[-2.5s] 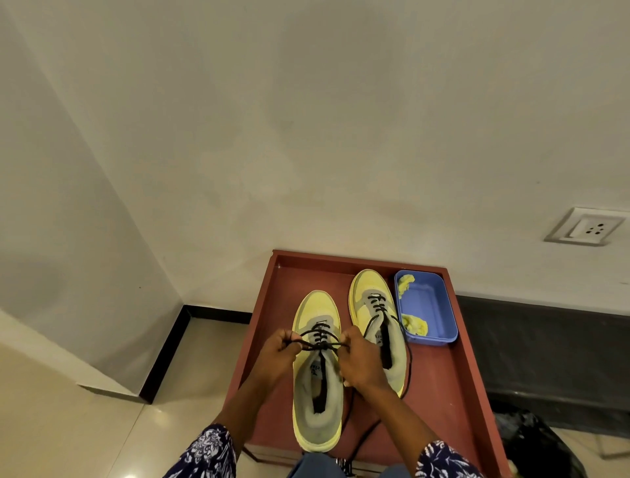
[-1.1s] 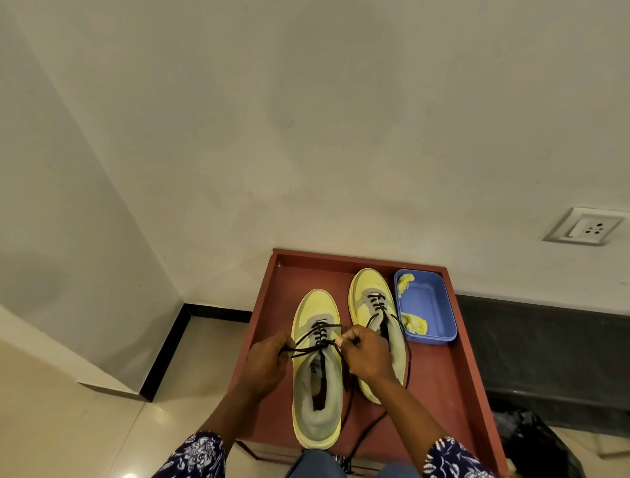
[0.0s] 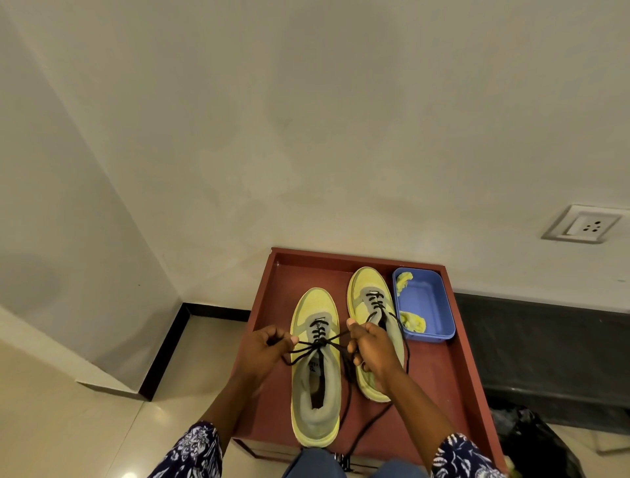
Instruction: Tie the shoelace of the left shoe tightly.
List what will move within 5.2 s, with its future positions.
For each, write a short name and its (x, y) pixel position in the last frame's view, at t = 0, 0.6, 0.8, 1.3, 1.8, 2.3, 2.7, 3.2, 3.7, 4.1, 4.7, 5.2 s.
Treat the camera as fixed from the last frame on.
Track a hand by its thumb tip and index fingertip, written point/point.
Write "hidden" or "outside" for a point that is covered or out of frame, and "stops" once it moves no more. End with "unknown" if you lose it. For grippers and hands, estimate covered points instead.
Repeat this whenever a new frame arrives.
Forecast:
left hand: (296, 335)/(291, 345) (292, 334)/(294, 331) (290, 331)/(290, 333) (289, 335)/(286, 341) (285, 332)/(280, 341) (281, 332)/(277, 341) (279, 332)/(275, 341) (278, 334)/(276, 341) (303, 341)/(303, 342) (310, 343)/(311, 342) (305, 342)/(305, 346) (288, 356)/(296, 361)
right hand: (347, 321)/(354, 339) (342, 328)/(351, 342) (354, 323)/(359, 336) (362, 324)/(371, 333) (363, 329)/(370, 345) (363, 330)/(369, 338) (365, 333)/(371, 336) (356, 336)/(363, 339) (344, 343)/(349, 346) (326, 341)/(317, 324) (330, 339)/(328, 336) (335, 355)/(334, 351)

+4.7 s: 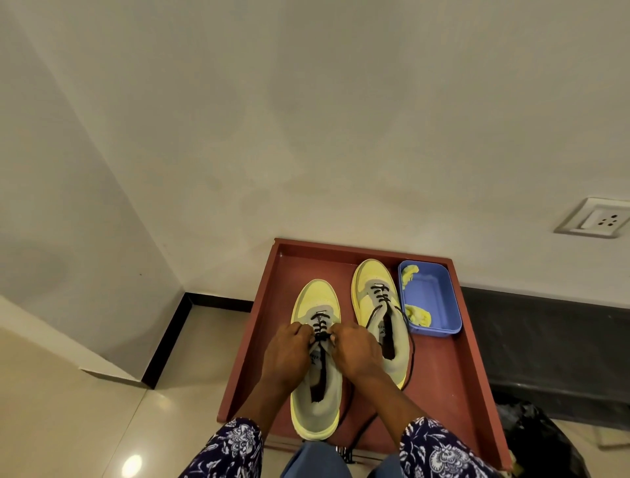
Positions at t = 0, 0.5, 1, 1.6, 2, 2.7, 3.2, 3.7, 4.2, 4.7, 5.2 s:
yellow and grey sneaker: (317, 359) (317, 359) (316, 360) (309, 350) (294, 327) (288, 313) stops
yellow and grey sneaker: (381, 323) (381, 323) (381, 323) (381, 323) (381, 323) (381, 323) (381, 323) (381, 323) (382, 327) (376, 335) (370, 347)
black shoelace: (321, 336) (321, 336) (297, 291) stops
left hand: (309, 335)/(309, 339) (291, 349)/(299, 353) (318, 358)/(319, 362) (290, 356)/(293, 368) (274, 331)/(278, 343) (267, 317)/(265, 320) (267, 320)/(264, 330) (284, 308)/(285, 314) (388, 347)/(373, 352) (374, 365)/(369, 361) (363, 381)/(363, 377)
right hand: (334, 332)/(332, 329) (339, 348)/(337, 345) (334, 364)/(338, 365) (325, 365)/(327, 370) (307, 336)/(310, 339) (296, 326)/(299, 330) (295, 324)/(298, 322) (353, 313)/(352, 303) (401, 342)/(400, 336) (395, 355)/(392, 349) (385, 370)/(383, 363)

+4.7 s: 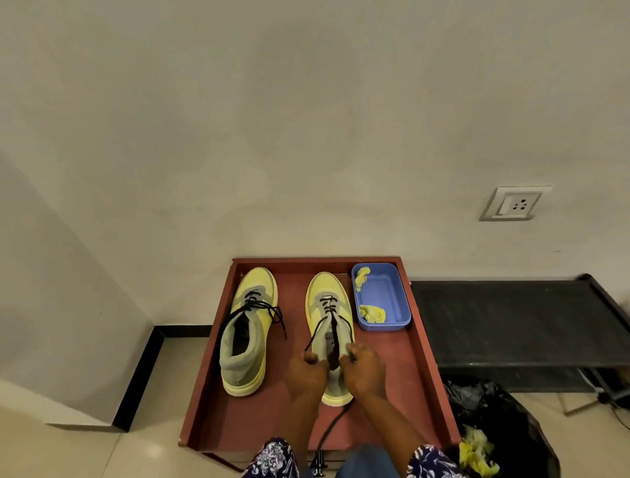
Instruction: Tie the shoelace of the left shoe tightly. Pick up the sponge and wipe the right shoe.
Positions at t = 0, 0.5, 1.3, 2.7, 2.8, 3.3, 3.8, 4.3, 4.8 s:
yellow and grey sneaker: (331, 337) (325, 349) stops
small yellow sponge: (372, 313) (372, 313) (372, 313) (350, 321) (348, 327) (350, 360) (347, 388) (345, 391) (350, 379)
left hand: (328, 365)/(322, 362) (319, 382)/(315, 378) (361, 328)/(368, 329) (342, 318)/(348, 313) (340, 330)/(346, 323) (332, 365)/(340, 364) (333, 380)/(328, 374) (329, 378)/(323, 379) (328, 378)/(326, 375)
right hand: (347, 353)/(346, 348) (338, 369)/(338, 362) (383, 318)/(384, 314) (360, 316)/(355, 318) (353, 325)/(353, 320) (351, 368)/(350, 351) (347, 398)/(347, 382) (345, 400)/(344, 386) (353, 386)/(348, 371)

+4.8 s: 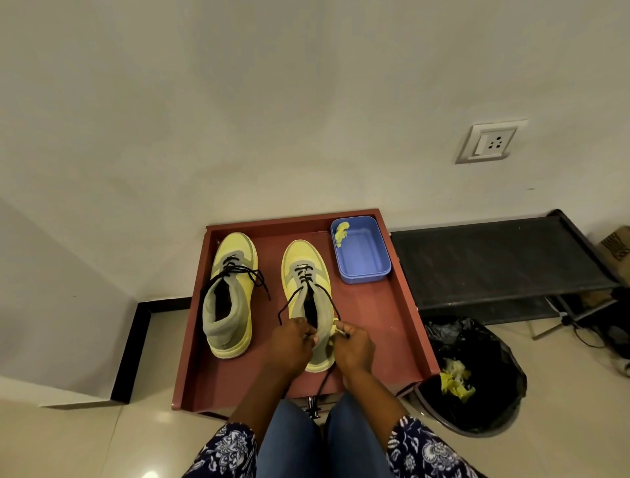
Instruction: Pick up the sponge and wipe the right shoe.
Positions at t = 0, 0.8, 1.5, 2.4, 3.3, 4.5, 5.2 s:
small yellow sponge: (336, 330) (334, 329) (331, 343) (327, 331) (325, 322) (328, 333) (318, 342)
left hand: (313, 332)/(311, 328) (308, 327)/(308, 322) (310, 328)/(315, 317) (309, 327)/(311, 321) (303, 342)/(307, 346) (299, 330)/(303, 334) (300, 333)/(299, 316)
right hand: (337, 336)/(333, 323) (334, 335)/(329, 323) (332, 348)/(324, 339) (332, 342)/(330, 328) (327, 328)/(326, 311) (327, 339)/(320, 330) (318, 347)/(309, 338)

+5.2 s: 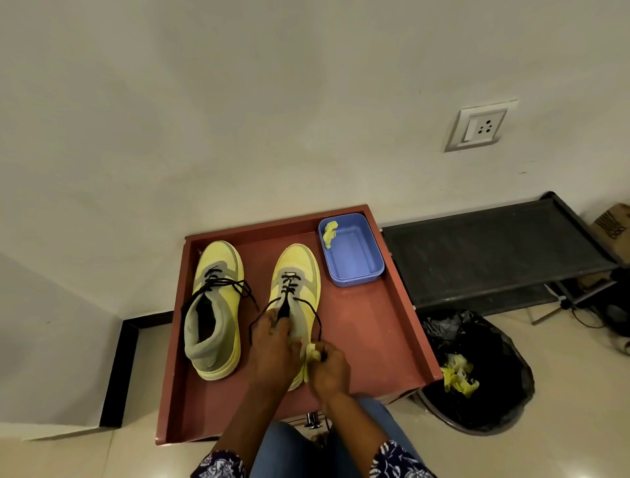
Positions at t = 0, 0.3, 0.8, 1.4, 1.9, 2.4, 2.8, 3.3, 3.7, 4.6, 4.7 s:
yellow and grey sneaker: (292, 314) (293, 315) (293, 314) (293, 315) (292, 315) (292, 315) (292, 315) (291, 316) (289, 330) stops
small yellow sponge: (312, 354) (313, 351) (315, 320) (315, 338) (312, 301) (314, 329) (313, 294) (313, 334) (315, 329) (305, 323) (303, 322)
left hand: (291, 347)/(290, 329) (282, 337)/(285, 303) (280, 325)/(292, 301) (281, 326)/(289, 304) (282, 328)/(291, 305) (280, 327)/(290, 304) (282, 329)/(289, 305) (282, 329)/(291, 304) (270, 357)/(285, 319) stops
right hand: (312, 360)/(302, 350) (311, 359)/(304, 345) (316, 327)/(314, 310) (319, 336)/(314, 325) (313, 306)/(307, 295) (314, 330)/(309, 324) (321, 298)/(317, 287) (313, 350)/(311, 332) (318, 332)/(318, 319) (304, 343)/(300, 328) (306, 330)/(304, 316)

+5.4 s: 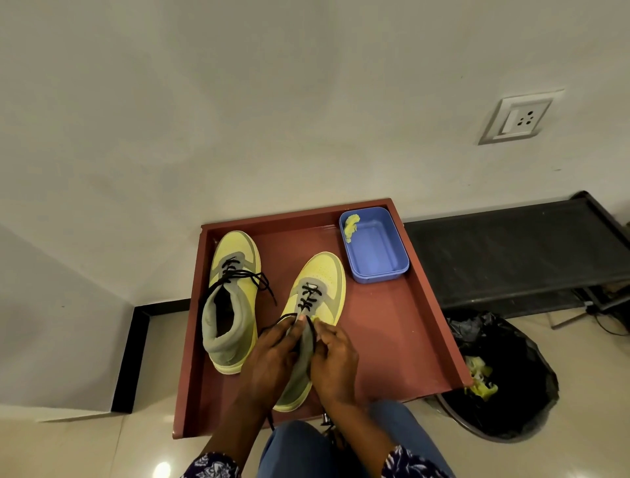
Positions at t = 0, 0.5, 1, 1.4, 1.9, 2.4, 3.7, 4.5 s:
yellow and grey sneaker: (307, 328) (308, 328) (308, 328) (305, 327) (306, 327) (307, 328) (309, 333) (318, 357)
small yellow sponge: (331, 312) (336, 307) (331, 323) (337, 292) (332, 310) (331, 342) (338, 322) (372, 314)
left hand: (290, 347)/(301, 316) (290, 350)/(302, 316) (291, 349)/(301, 315) (291, 348)/(301, 315) (293, 349)/(304, 315) (295, 338)/(306, 315) (297, 333)/(310, 314) (302, 369)/(320, 350)
right hand: (320, 338)/(316, 318) (340, 310)/(337, 299) (338, 330)/(335, 314) (343, 295)/(339, 283) (342, 317)/(337, 302) (332, 347)/(326, 335) (341, 327)/(337, 313) (375, 319)/(372, 310)

